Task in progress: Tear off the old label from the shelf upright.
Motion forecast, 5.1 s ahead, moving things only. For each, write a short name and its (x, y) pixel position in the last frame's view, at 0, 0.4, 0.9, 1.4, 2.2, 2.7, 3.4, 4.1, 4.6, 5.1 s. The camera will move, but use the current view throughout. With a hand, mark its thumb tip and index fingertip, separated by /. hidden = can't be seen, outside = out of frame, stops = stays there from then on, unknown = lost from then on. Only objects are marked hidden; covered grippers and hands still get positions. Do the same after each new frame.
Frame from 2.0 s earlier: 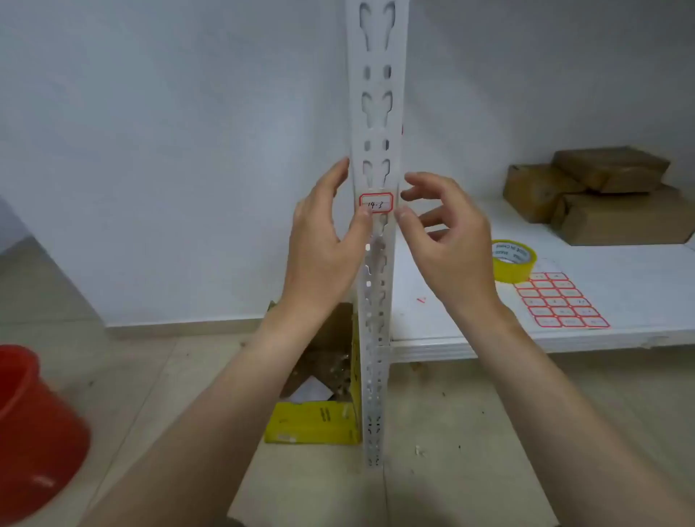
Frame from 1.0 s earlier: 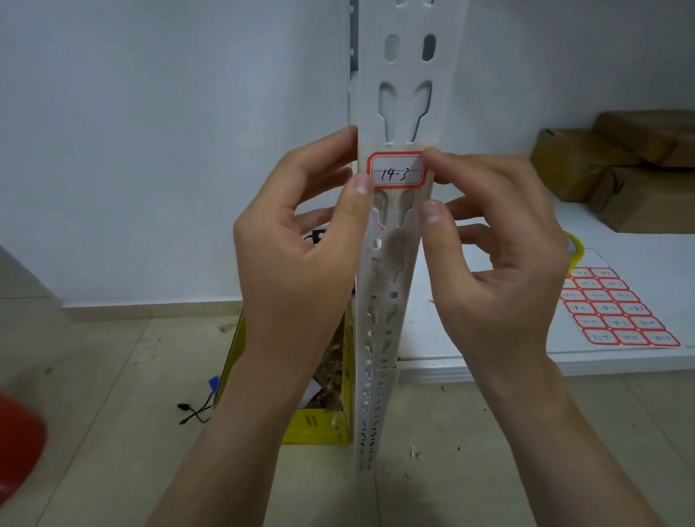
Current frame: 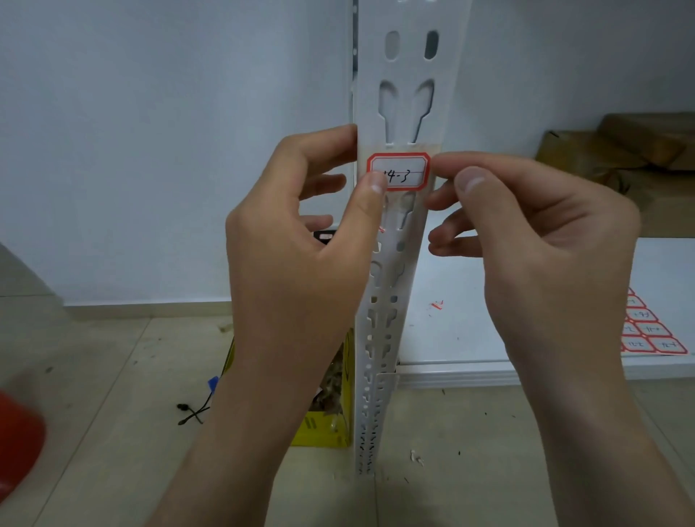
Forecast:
right hand: (474, 170)/(446, 159) (467, 173)/(439, 159) (471, 171)/(438, 161) (464, 167)/(437, 152) (474, 166)/(435, 161) (487, 162)/(449, 150) (478, 166)/(440, 157) (479, 166)/(437, 159) (476, 165)/(438, 155) (474, 168)/(431, 172)

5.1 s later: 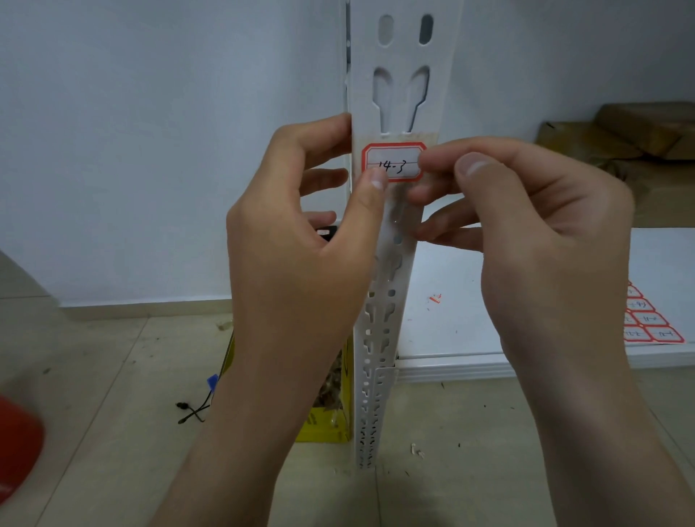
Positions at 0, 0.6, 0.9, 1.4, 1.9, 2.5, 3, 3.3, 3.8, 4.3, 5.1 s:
right hand: (471, 158)/(428, 161) (469, 152)/(432, 148) (481, 149)/(442, 140) (471, 156)/(433, 143) (462, 163)/(423, 169) (470, 153)/(431, 145) (472, 156)/(433, 152) (473, 155)/(434, 157) (472, 150)/(436, 139) (456, 163)/(417, 172) (461, 159)/(423, 168)

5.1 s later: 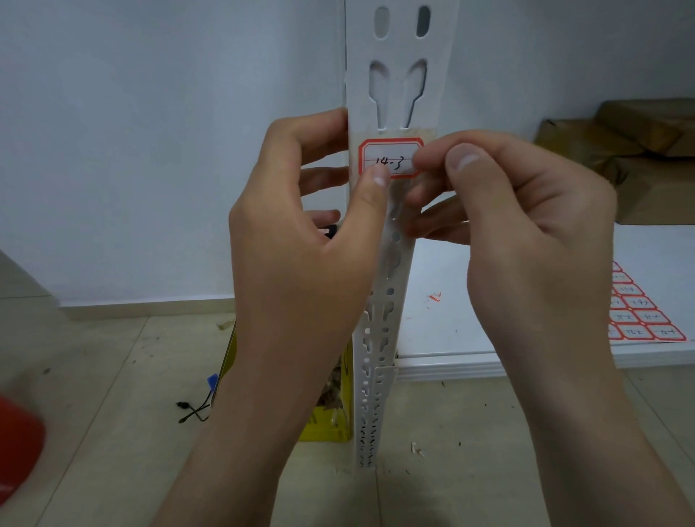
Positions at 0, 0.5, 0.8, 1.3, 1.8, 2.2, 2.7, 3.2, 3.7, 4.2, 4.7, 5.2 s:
right hand: (459, 155)/(420, 164) (470, 146)/(429, 142) (466, 151)/(425, 155) (469, 151)/(426, 158) (470, 143)/(425, 141) (479, 138)/(438, 138) (464, 139)/(422, 134) (471, 140)/(430, 135) (479, 137)/(438, 135) (465, 144)/(424, 149) (466, 142)/(430, 134) (478, 135)/(442, 129)

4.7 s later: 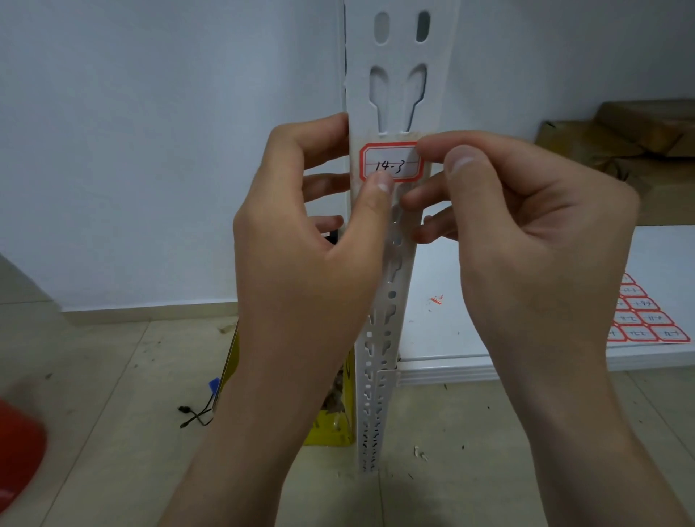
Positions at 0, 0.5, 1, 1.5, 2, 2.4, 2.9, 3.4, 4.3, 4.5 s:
left hand: (378, 165)/(350, 121) (380, 162)/(346, 119) (379, 163)/(348, 117) (363, 195)/(353, 121) (357, 198)/(356, 120) (359, 191)/(358, 119) (358, 194)/(356, 118) (365, 184)/(356, 118) stops
right hand: (467, 145)/(431, 137) (479, 138)/(442, 133) (461, 151)/(424, 160) (464, 143)/(427, 141) (482, 140)/(446, 124) (468, 152)/(430, 146) (471, 152)/(431, 136) (466, 157)/(426, 144) (472, 151)/(441, 122) (466, 158)/(431, 134)

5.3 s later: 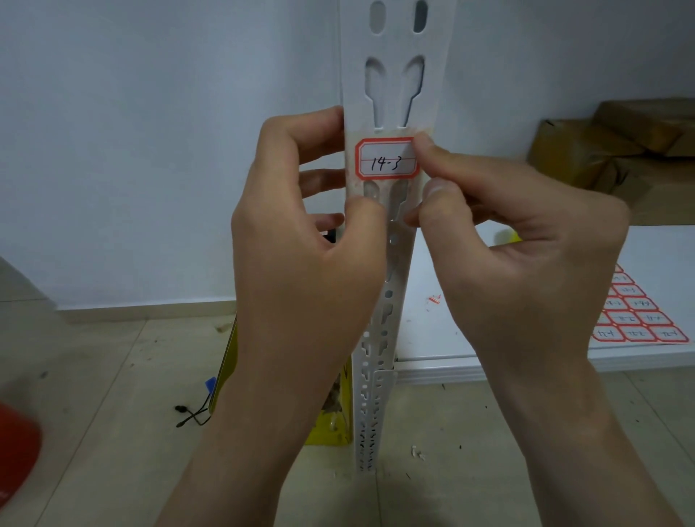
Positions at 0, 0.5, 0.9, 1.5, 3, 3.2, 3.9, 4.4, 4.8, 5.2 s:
left hand: (366, 184)/(356, 111) (369, 184)/(351, 113) (368, 182)/(351, 120) (371, 169)/(355, 118) (375, 176)/(355, 114) (379, 176)/(356, 114) (378, 178)/(360, 120) stops
right hand: (450, 169)/(433, 132) (468, 158)/(447, 117) (460, 162)/(420, 160) (432, 137)/(438, 119) (433, 133)/(438, 128) (411, 143)/(436, 127) (433, 137)/(437, 134) (417, 140)/(418, 137) (433, 130)/(425, 129) (437, 128)/(429, 127)

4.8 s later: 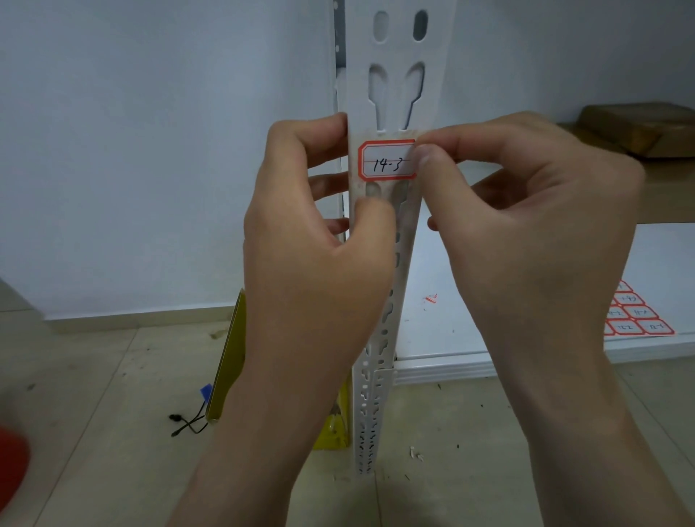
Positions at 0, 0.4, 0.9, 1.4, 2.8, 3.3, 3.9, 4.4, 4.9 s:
right hand: (433, 132)/(425, 131) (437, 131)/(429, 129) (419, 147)/(420, 148) (423, 136)/(415, 139) (419, 135)/(420, 137) (428, 129)/(426, 123) (416, 143)/(418, 144) (422, 140)/(420, 138) (429, 155)/(428, 148)

